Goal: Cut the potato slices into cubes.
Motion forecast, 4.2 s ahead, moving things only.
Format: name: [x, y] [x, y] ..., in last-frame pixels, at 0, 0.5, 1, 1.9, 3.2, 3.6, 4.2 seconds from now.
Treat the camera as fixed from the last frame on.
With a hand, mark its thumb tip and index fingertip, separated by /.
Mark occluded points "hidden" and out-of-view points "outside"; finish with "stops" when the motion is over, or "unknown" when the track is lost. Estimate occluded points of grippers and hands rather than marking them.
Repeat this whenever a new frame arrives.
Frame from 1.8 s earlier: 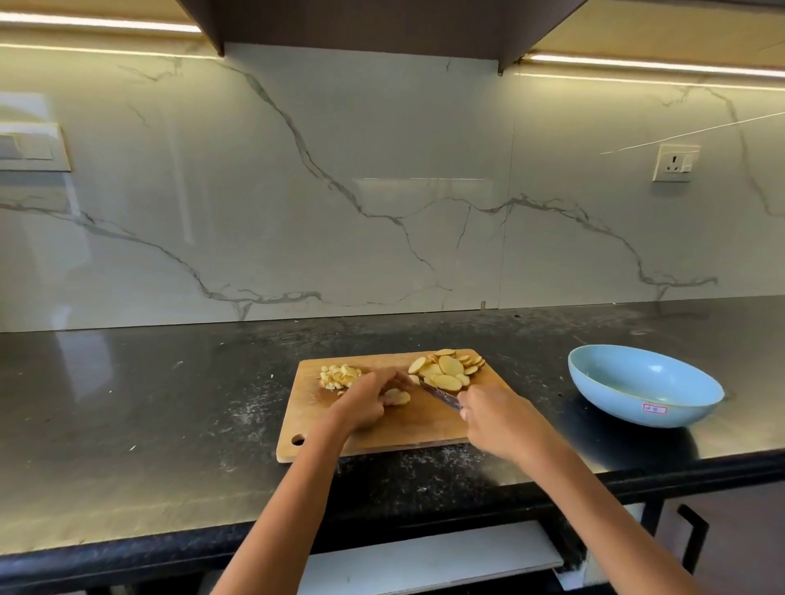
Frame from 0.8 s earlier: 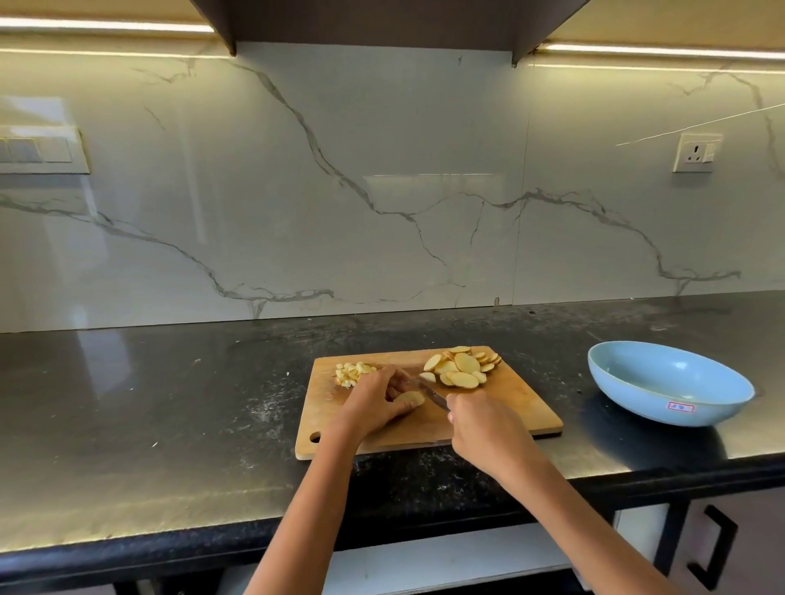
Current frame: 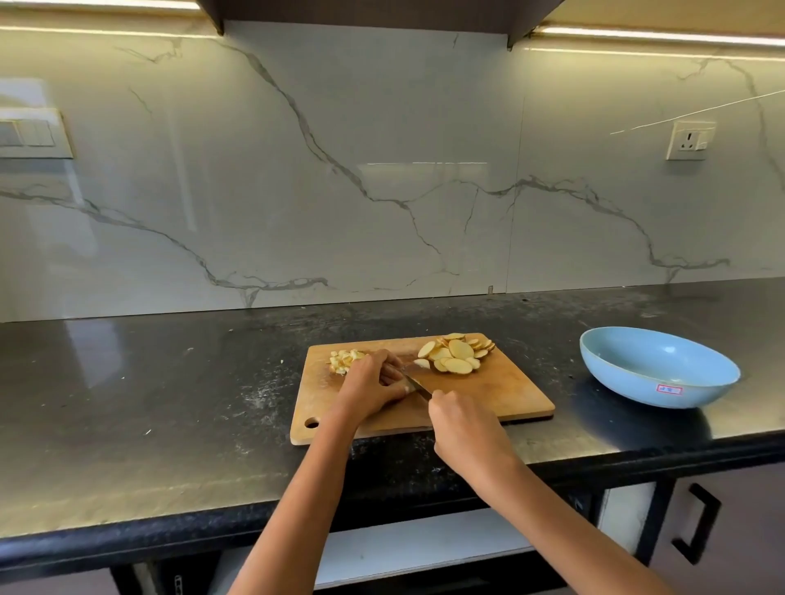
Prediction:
small kitchen knife: [424, 393] [416, 388] [418, 394] [413, 393] [412, 393] [407, 396] [435, 389]
left hand: [407, 385]/[401, 364] [402, 385]/[395, 364] [402, 386]/[397, 367] [397, 388]/[391, 371] [387, 385]/[388, 377] [391, 389]/[390, 381] [394, 371]/[395, 367]
right hand: [435, 413]/[428, 404] [434, 404]/[425, 397] [436, 411]/[423, 406] [428, 406]/[419, 399] [425, 414]/[418, 402] [426, 410]/[414, 406] [443, 401]/[441, 396]

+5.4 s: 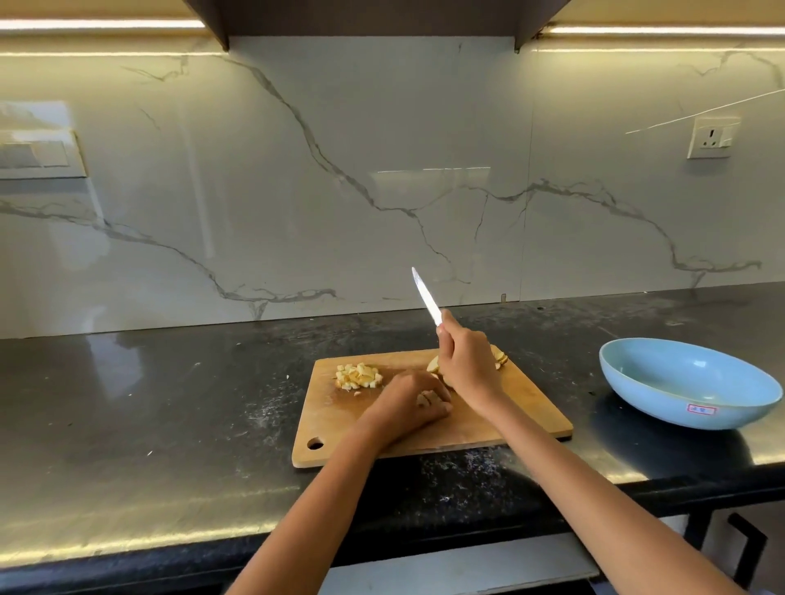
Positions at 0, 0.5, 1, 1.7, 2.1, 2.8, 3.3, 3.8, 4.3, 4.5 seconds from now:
small kitchen knife: [433, 310] [455, 295] [445, 298] [451, 299] [450, 298] [456, 303] [446, 386] [437, 410] [435, 416] [448, 428]
potato slice: [426, 400] [387, 394] [392, 390] hidden hidden hidden hidden hidden hidden hidden
small potato slice: [431, 378] [431, 378] [431, 378] [431, 378] [430, 377] [426, 398] [424, 410] [425, 410] stops
left hand: [446, 403]/[448, 397] [391, 352]/[399, 351] [418, 395]/[411, 392] [383, 377]/[387, 371] [428, 371]/[443, 361] [420, 385]/[425, 391] [428, 404]/[425, 404] [427, 408]/[425, 408] [425, 407]/[426, 406] [423, 406]/[422, 400]
right hand: [443, 328]/[440, 309] [459, 316]/[461, 300] [453, 317]/[452, 303] [458, 317]/[459, 300] [456, 316]/[458, 297] [464, 321]/[463, 304] [457, 396]/[463, 418] [441, 422]/[440, 426] [446, 433]/[438, 423] [468, 450]/[461, 454]

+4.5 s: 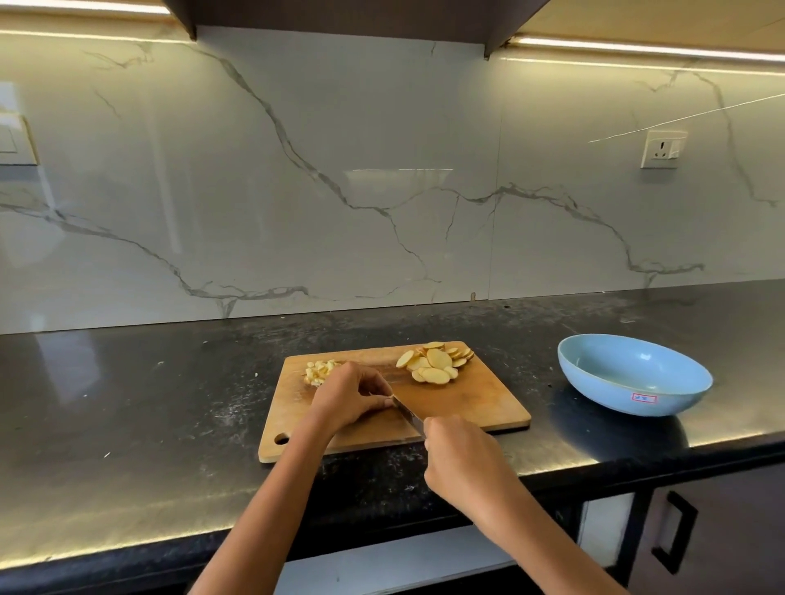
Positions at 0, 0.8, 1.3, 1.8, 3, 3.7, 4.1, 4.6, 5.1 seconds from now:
small kitchen knife: [415, 421] [437, 403] [428, 405] [425, 409] [427, 370] [415, 293] [431, 292] [425, 292] [433, 292]
small potato slice: [398, 401] [403, 398] [402, 397] [406, 398] [411, 398] [355, 378] hidden hidden hidden
oval potato slice: [405, 358] [405, 358] [405, 358] [405, 358] [405, 358] [405, 358] [405, 358] [398, 355] [401, 395]
left hand: [391, 401]/[391, 395] [404, 397]/[406, 383] [403, 394]/[410, 385] [403, 397]/[406, 389] [395, 376]/[407, 369] [349, 350]/[361, 352] [352, 348]/[372, 347] [405, 364]/[403, 342] [421, 399]/[414, 374]
right hand: [433, 441]/[426, 445] [447, 413]/[443, 414] [440, 416]/[433, 414] [438, 425]/[428, 419] [441, 382]/[434, 370] [422, 313]/[421, 298] [437, 309]/[440, 292] [432, 311]/[432, 294] [439, 311]/[441, 293]

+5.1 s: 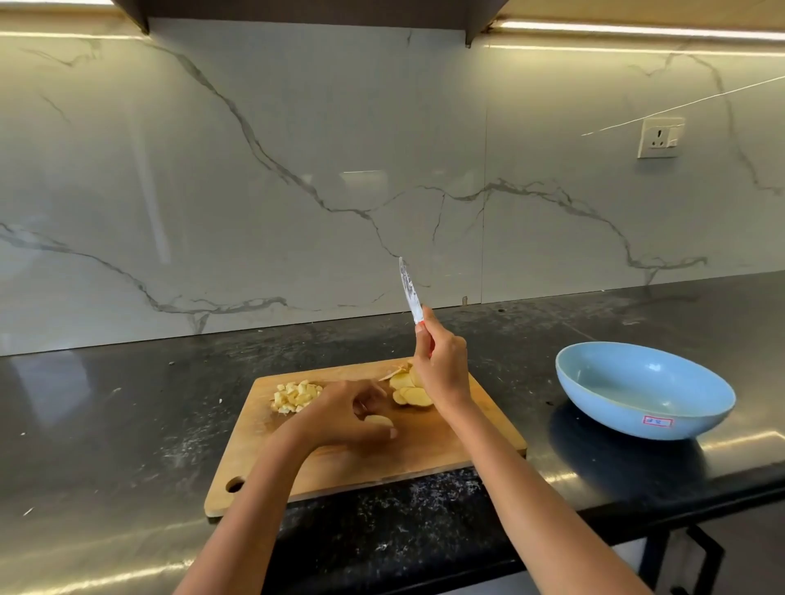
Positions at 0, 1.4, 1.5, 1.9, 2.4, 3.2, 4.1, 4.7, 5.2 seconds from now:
small kitchen knife: [413, 302] [396, 418] [391, 417] [402, 431] [421, 437] [381, 419] [392, 425] [374, 419] [398, 443]
left hand: [401, 428]/[395, 397] [377, 417]/[375, 382] [379, 417]/[374, 380] [382, 413]/[395, 391] [381, 415]/[394, 399] [378, 415]/[368, 366] [378, 422]/[367, 381] [368, 415]/[362, 378] [368, 418]/[369, 388]
right hand: [421, 323]/[423, 302] [418, 432]/[421, 451] [414, 430]/[416, 445] [423, 448]/[429, 457] [446, 440]/[455, 459] [401, 438]/[402, 443] [410, 434]/[409, 444] [387, 440]/[380, 426] [418, 465]/[413, 461]

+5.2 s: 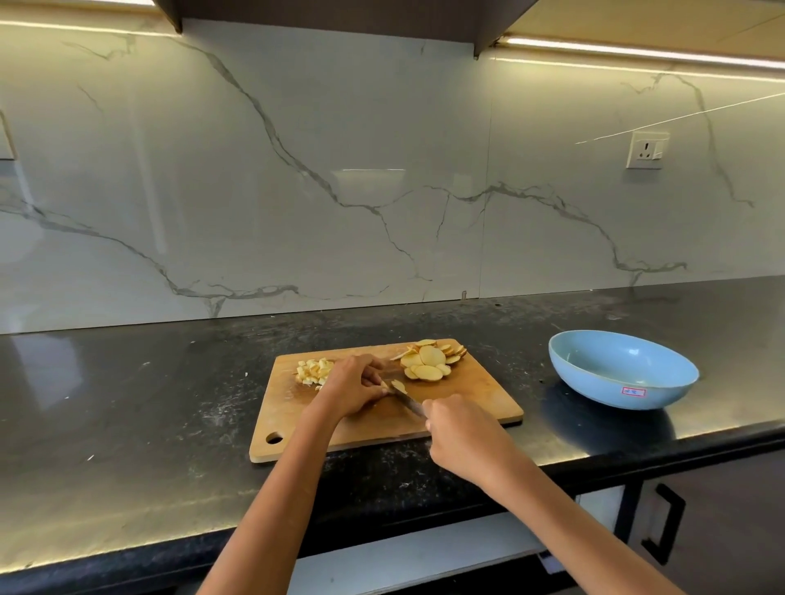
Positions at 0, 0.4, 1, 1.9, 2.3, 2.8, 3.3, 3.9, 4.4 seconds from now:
small kitchen knife: [413, 406] [420, 392] [427, 338] [440, 396] [421, 397] [403, 390] [411, 397] [403, 395] [406, 402]
left hand: [383, 389]/[383, 364] [408, 400]/[403, 368] [371, 387]/[409, 381] [395, 394]/[397, 374] [392, 393]/[395, 375] [395, 391]/[395, 377] [396, 393]/[395, 380] stops
right hand: [431, 424]/[426, 422] [434, 402]/[439, 418] [442, 356]/[434, 341] [453, 412]/[445, 404] [437, 410]/[431, 415] [418, 413]/[408, 405] [426, 420]/[416, 410] [417, 413]/[409, 408] [423, 421]/[411, 413]

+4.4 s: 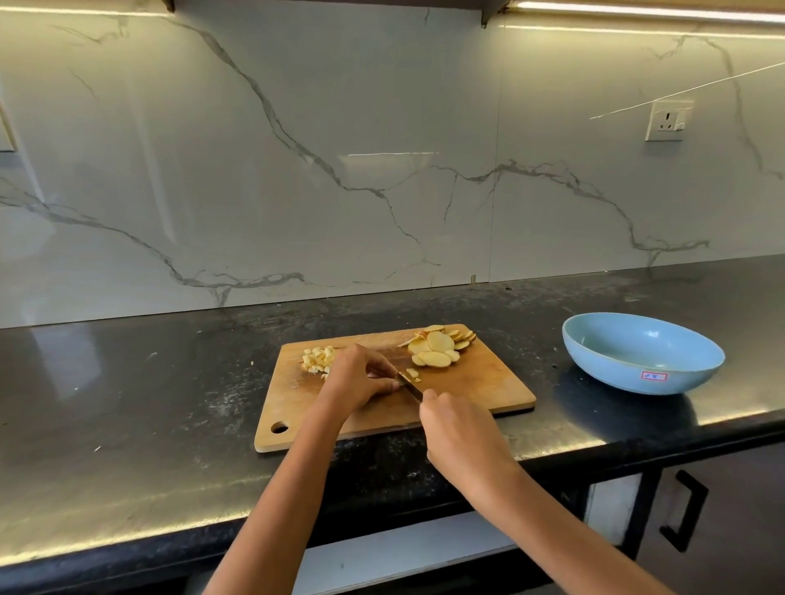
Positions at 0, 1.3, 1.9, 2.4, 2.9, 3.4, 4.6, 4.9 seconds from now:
small kitchen knife: [413, 390] [407, 389] [434, 339] [408, 280] [425, 280] [435, 281] [451, 282] [449, 280]
oval potato slice: [408, 378] [407, 376] [408, 376] [369, 365] hidden hidden hidden hidden
left hand: [399, 381]/[398, 371] [391, 385]/[386, 366] [404, 358]/[411, 353] [383, 356]/[377, 358] [417, 362]/[418, 360] [408, 370]/[403, 367] [458, 361]/[428, 335] [451, 361]/[428, 337]
right hand: [432, 409]/[419, 401] [420, 409]/[411, 399] [450, 351]/[437, 358] [420, 298]/[418, 283] [437, 299]/[435, 280] [446, 300]/[446, 282] [459, 298]/[459, 280] [456, 297]/[456, 279]

